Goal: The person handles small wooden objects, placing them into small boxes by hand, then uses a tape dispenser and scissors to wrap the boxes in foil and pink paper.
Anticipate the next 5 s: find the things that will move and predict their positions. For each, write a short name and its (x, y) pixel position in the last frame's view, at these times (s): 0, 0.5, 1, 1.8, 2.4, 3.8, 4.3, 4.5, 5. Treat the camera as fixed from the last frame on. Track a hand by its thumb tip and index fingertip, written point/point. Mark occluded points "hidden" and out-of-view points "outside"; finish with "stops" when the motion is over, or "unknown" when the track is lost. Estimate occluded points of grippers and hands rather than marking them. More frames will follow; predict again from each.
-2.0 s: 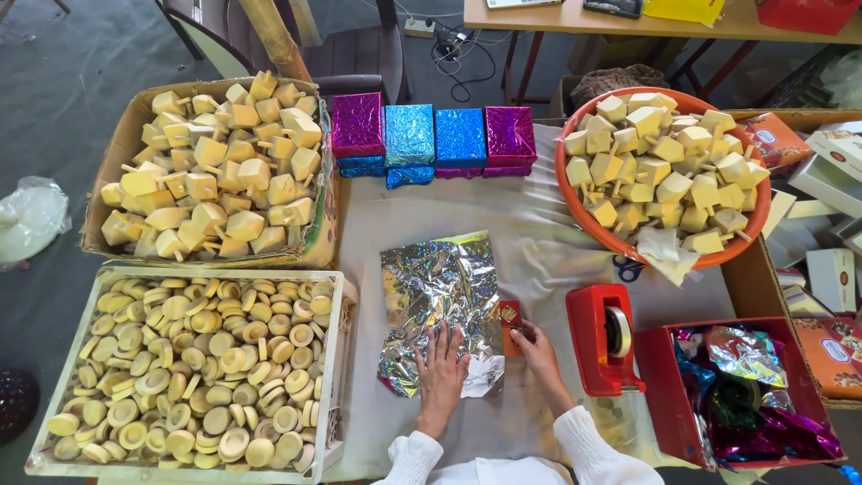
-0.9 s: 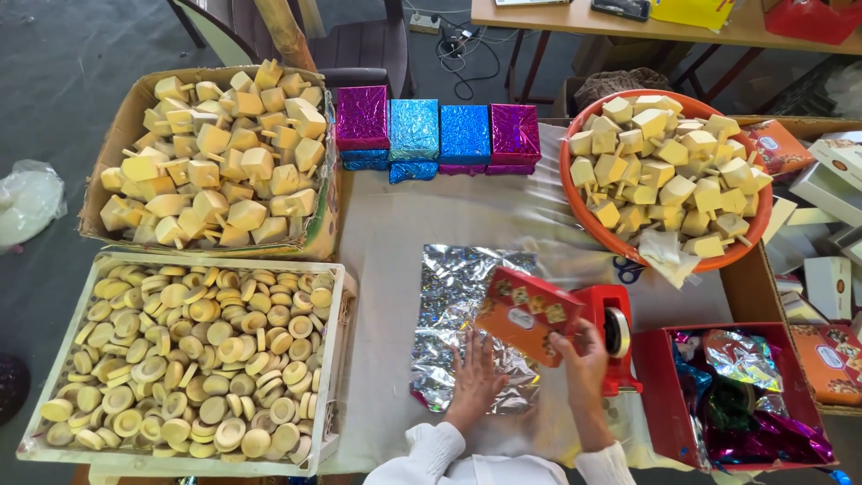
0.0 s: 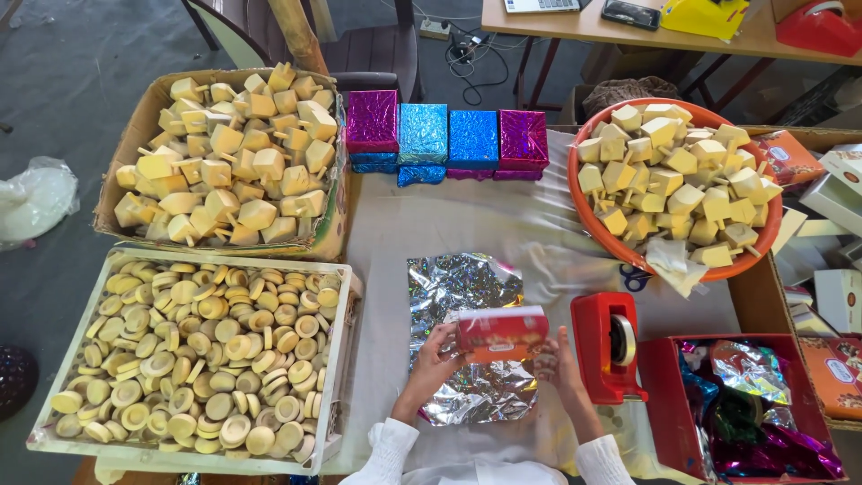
silver and pink foil wrapping sheet: (465, 334) (465, 334) (474, 333) (491, 356) (494, 361) (495, 363) (496, 366) (490, 363) (494, 356)
small red-orange box with white underside: (502, 335) (515, 354) (522, 334) (501, 333) (498, 336) (499, 344) (500, 338) (498, 336) (515, 341)
left hand: (473, 354)/(467, 324) (472, 364)/(469, 327) (501, 402)/(508, 369) (506, 421)/(513, 383) (482, 365)/(461, 323) (480, 359)/(456, 330) (481, 361)/(453, 330) (486, 361)/(447, 330) (513, 364)/(513, 303)
right hand: (566, 332)/(541, 339) (549, 346)/(540, 336) (560, 334)/(559, 315) (531, 326)/(529, 321) (528, 329)/(532, 320) (526, 334)/(530, 333) (526, 332)/(534, 325) stops

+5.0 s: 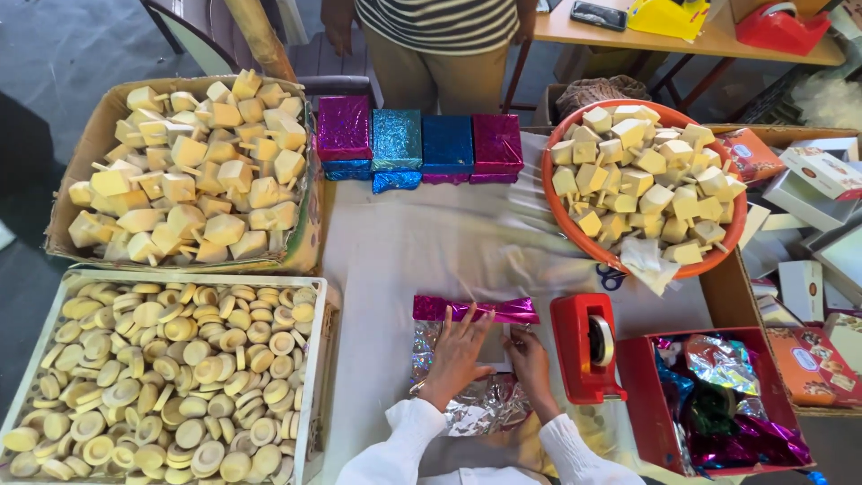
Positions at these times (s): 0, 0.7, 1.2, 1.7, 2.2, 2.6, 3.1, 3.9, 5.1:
silver and pink foil wrapping sheet: (474, 366) (473, 369) (466, 367) (466, 365) (464, 367) (465, 367) (467, 363) (467, 358) (468, 337)
small red-orange box with white underside: (494, 348) (494, 356) (486, 360) (478, 358) (463, 356) (462, 357) (464, 356) (464, 357) hidden
left hand: (493, 373)/(491, 312) (484, 370)/(484, 330) (478, 374)/(480, 332) (475, 366)/(476, 337) (413, 311)/(397, 308) (396, 322)/(385, 314) (464, 436)/(468, 412) (469, 411)/(464, 412) (446, 348)/(444, 327)
right hand: (504, 337)/(514, 331) (509, 346)/(510, 339) (518, 346)/(523, 325) (483, 367)/(483, 338) (482, 365)/(482, 343) (485, 365)/(483, 346) (485, 363)/(483, 343) (483, 362)/(484, 343) (490, 343)/(491, 335)

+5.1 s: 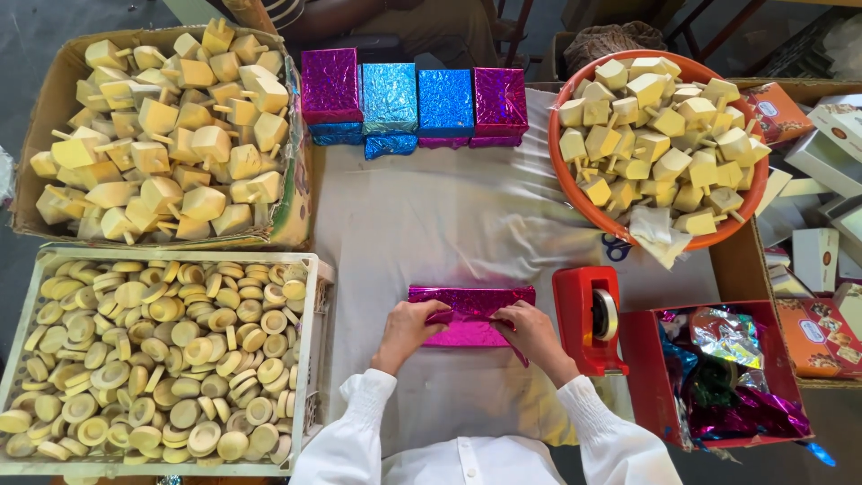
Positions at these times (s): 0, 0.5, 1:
left hand: (448, 329)/(447, 307) (474, 355)/(477, 340) (473, 346)/(476, 335)

